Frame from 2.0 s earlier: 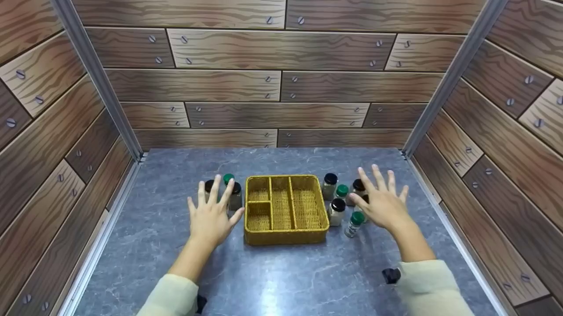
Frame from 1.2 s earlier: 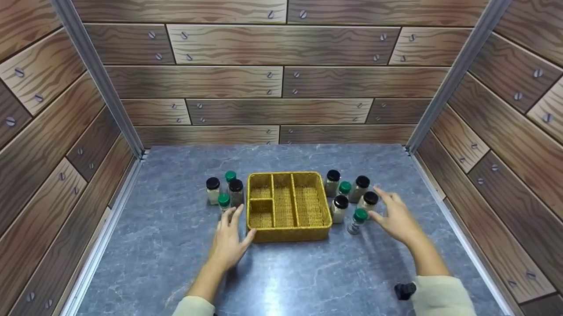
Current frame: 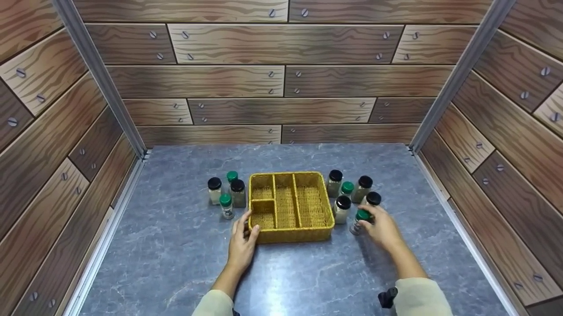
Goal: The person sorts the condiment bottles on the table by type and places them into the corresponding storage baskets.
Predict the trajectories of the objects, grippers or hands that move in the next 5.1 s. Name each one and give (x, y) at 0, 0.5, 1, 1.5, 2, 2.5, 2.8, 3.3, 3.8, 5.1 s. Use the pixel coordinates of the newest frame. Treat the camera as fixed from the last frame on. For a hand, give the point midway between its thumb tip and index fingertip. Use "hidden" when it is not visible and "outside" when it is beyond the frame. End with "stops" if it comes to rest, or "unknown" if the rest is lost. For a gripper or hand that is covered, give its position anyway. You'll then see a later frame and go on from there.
small green-capped spice bottle: (359, 221) (360, 221) (360, 221) (357, 210) (344, 199) (329, 196) (317, 196) (297, 195) (281, 189) (268, 181)
right hand: (365, 216) (365, 216) (366, 216) (364, 204) (352, 194) (335, 191) (323, 192) (304, 190) (287, 184) (277, 177)

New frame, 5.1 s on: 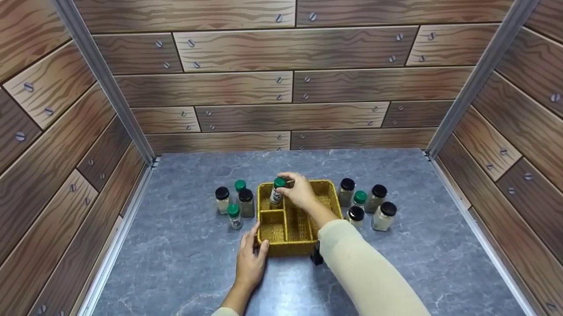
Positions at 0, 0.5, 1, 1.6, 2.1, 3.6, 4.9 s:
right hand: (286, 186) (278, 190) (278, 190) (278, 190) (281, 190) (314, 212) (360, 209)

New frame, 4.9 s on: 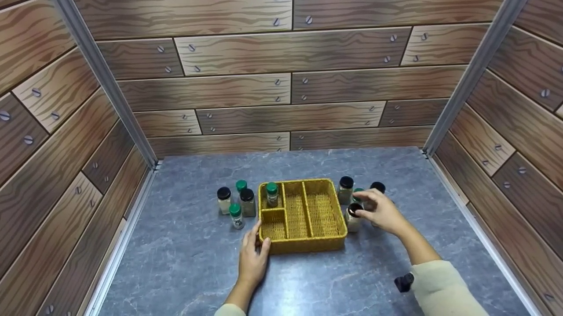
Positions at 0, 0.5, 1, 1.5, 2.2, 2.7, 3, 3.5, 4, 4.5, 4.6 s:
black-capped jar of pale powder: (354, 218) (354, 217) (353, 218) (353, 218) (354, 218) (355, 220) (357, 219) (357, 215) (354, 208) (341, 205) (338, 205)
right hand: (360, 206) (357, 210) (357, 212) (357, 212) (358, 213) (361, 214) (362, 212) (361, 206) (358, 201) (345, 198) (342, 198)

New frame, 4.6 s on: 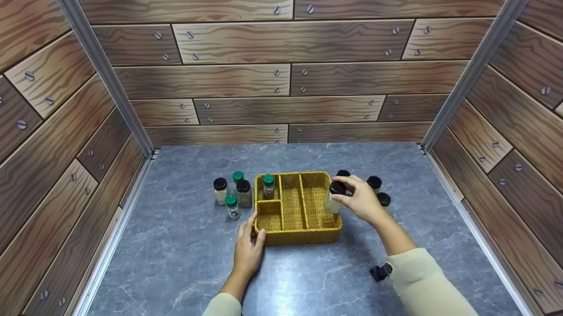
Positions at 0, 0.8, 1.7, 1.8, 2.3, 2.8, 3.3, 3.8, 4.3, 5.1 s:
black-capped jar of pale powder: (334, 197) (319, 196) (315, 188) stops
right hand: (338, 191) (322, 191) (318, 181) (319, 181) (318, 178) (318, 178) (318, 178) (319, 179) (324, 183) (341, 197)

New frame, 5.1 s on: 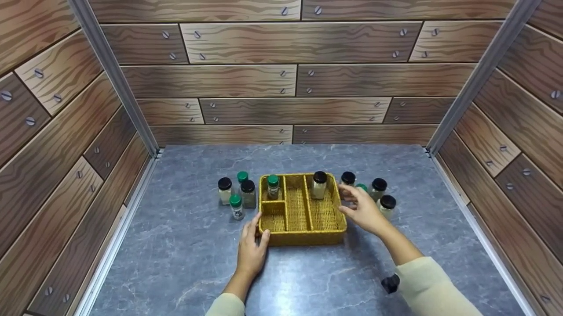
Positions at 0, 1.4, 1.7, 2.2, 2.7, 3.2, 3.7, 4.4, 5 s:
black-capped jar of pale powder: (385, 207) (385, 207) (385, 207) (383, 209) (383, 210) (383, 210) (383, 210) (381, 207) (376, 200)
right hand: (346, 199) (391, 201) (393, 201) (389, 203) (390, 203) (390, 204) (390, 204) (387, 199) (380, 193)

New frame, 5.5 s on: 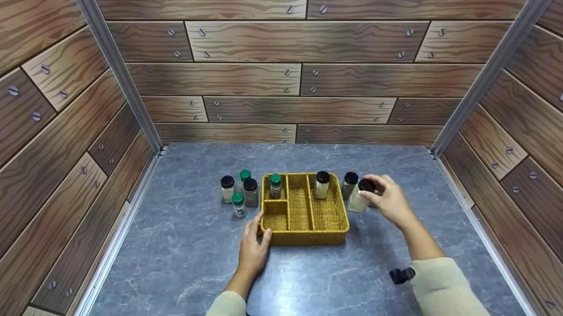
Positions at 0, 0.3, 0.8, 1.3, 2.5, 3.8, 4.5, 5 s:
black-capped jar of pale powder: (362, 196) (350, 193) (333, 196) (326, 199) stops
right hand: (367, 189) (355, 187) (339, 190) (331, 194) (327, 195) (330, 195) (346, 196) (368, 191)

